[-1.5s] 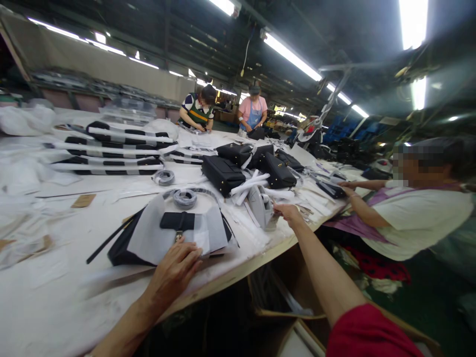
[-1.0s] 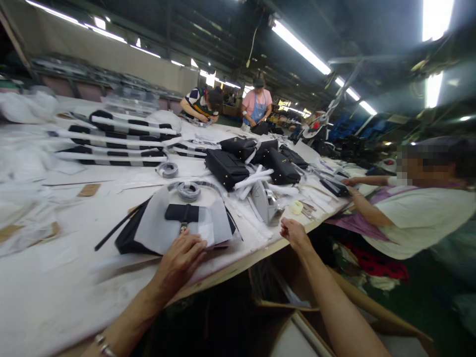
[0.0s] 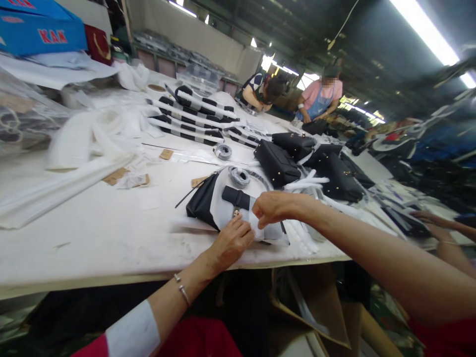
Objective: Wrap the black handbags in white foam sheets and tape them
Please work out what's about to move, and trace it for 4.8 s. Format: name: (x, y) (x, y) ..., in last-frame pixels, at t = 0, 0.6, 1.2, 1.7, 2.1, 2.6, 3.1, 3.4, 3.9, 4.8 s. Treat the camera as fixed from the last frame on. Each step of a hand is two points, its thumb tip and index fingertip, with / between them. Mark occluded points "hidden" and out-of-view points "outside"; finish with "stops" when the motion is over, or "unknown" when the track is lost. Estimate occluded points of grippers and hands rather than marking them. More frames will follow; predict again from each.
left hand: (253, 236)/(255, 237) (252, 235)/(253, 238) (253, 229)/(254, 228) (219, 197)/(216, 190) (226, 190)/(224, 191) (233, 195)/(222, 190) (227, 194)/(229, 182) (226, 194)/(230, 181) (234, 193)/(225, 187) (221, 217)/(225, 207)
right hand: (264, 230)/(265, 224) (257, 200)/(256, 192) (255, 215)/(252, 221) (252, 213)/(251, 218) (253, 213)/(252, 218) (254, 213)/(252, 218) (253, 213)/(252, 218) (253, 213)/(252, 218) (252, 213)/(252, 218) (250, 213)/(249, 213)

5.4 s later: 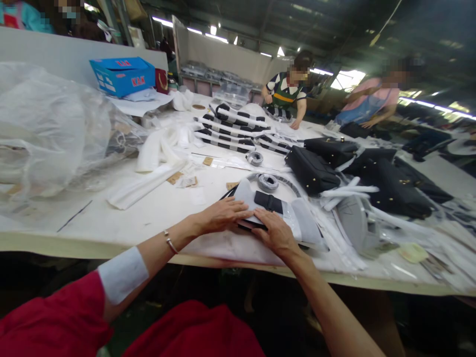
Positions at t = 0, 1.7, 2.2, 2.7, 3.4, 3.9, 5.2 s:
right hand: (258, 228)/(252, 213) (252, 248)/(259, 224) (251, 235)/(256, 223) (254, 224)/(255, 210) (262, 225)/(255, 209) (260, 221)/(252, 208) (362, 260)/(360, 254)

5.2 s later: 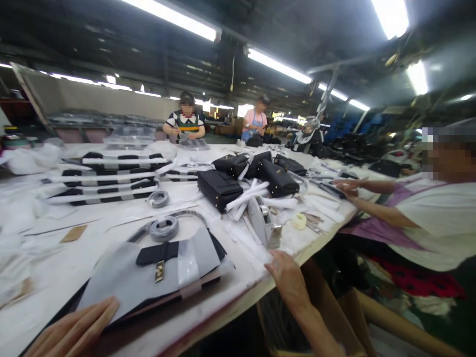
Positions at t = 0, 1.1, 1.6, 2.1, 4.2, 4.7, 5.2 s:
black handbag with gold clasp and white foam cover: hidden (148, 271) (150, 265) (136, 266) (119, 256) (118, 256) (126, 263)
white foam strip: hidden hidden (274, 253) hidden (73, 284) (70, 291) (113, 285)
right hand: (269, 259)/(268, 253) (263, 242)/(262, 247) (274, 254)/(288, 272) unknown

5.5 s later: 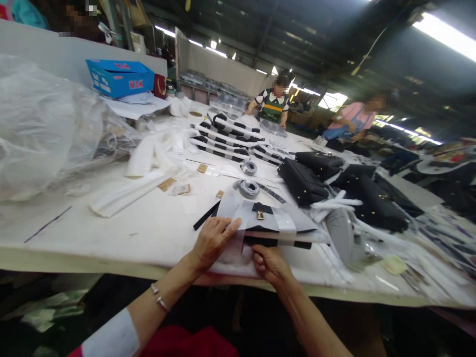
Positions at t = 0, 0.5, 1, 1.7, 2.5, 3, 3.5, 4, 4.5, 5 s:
black handbag with gold clasp and white foam cover: (260, 217) (260, 222) (261, 225) (262, 226) (260, 224) (255, 223) (255, 223) (258, 225) (256, 224) (254, 224)
white foam strip: (240, 224) (245, 237) (249, 236) (249, 232) (249, 226) stops
left hand: (229, 231)/(240, 222) (235, 238)/(246, 229) (234, 241)/(246, 233) (236, 245)/(243, 241) stops
right hand: (249, 245)/(256, 253) (239, 270)/(245, 274) (260, 250)/(257, 249) (248, 243)/(249, 249) (271, 235)/(265, 231) (265, 229)/(263, 231) (266, 230)/(267, 235) (272, 231)/(268, 224) (267, 231)/(265, 235) (270, 230)/(260, 230)

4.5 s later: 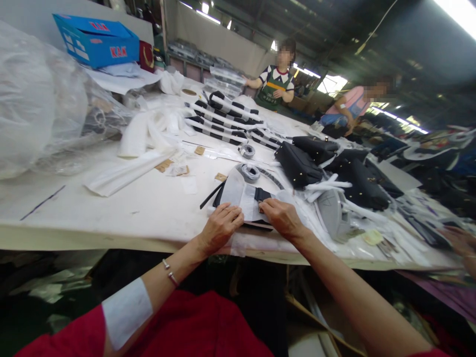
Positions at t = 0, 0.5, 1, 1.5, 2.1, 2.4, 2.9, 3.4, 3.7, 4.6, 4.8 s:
black handbag with gold clasp and white foam cover: (255, 201) (253, 202) (253, 201) (251, 200) (244, 197) stops

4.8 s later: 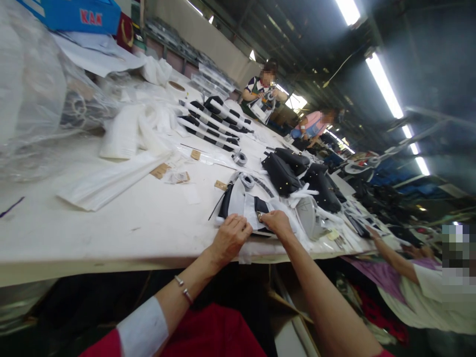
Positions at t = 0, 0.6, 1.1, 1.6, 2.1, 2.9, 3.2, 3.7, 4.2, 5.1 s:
black handbag with gold clasp and white foam cover: (253, 207) (257, 211) (262, 213) (267, 213) (264, 214) (265, 214) (264, 213) (271, 217) stops
white foam strip: (248, 209) (250, 214) (252, 216) (256, 214) (253, 222) (252, 218) (251, 215) (254, 215) (251, 213) (252, 211)
left hand: (246, 229)/(249, 227) (246, 230)/(250, 228) (247, 232)/(251, 229) (249, 231)/(252, 229) (249, 228)/(251, 228) (251, 235)/(249, 234) (249, 223)/(247, 229) (253, 229)/(258, 226) (248, 240)/(257, 229) (239, 239)/(253, 229)
right hand: (261, 218)/(263, 223) (268, 248)/(266, 248) (252, 253)/(247, 254) (260, 251)/(250, 255) (256, 263)/(246, 268) (256, 224)/(258, 229) (254, 223)/(255, 227) (251, 223)/(252, 226) (253, 223)/(255, 218) (325, 220)/(326, 225)

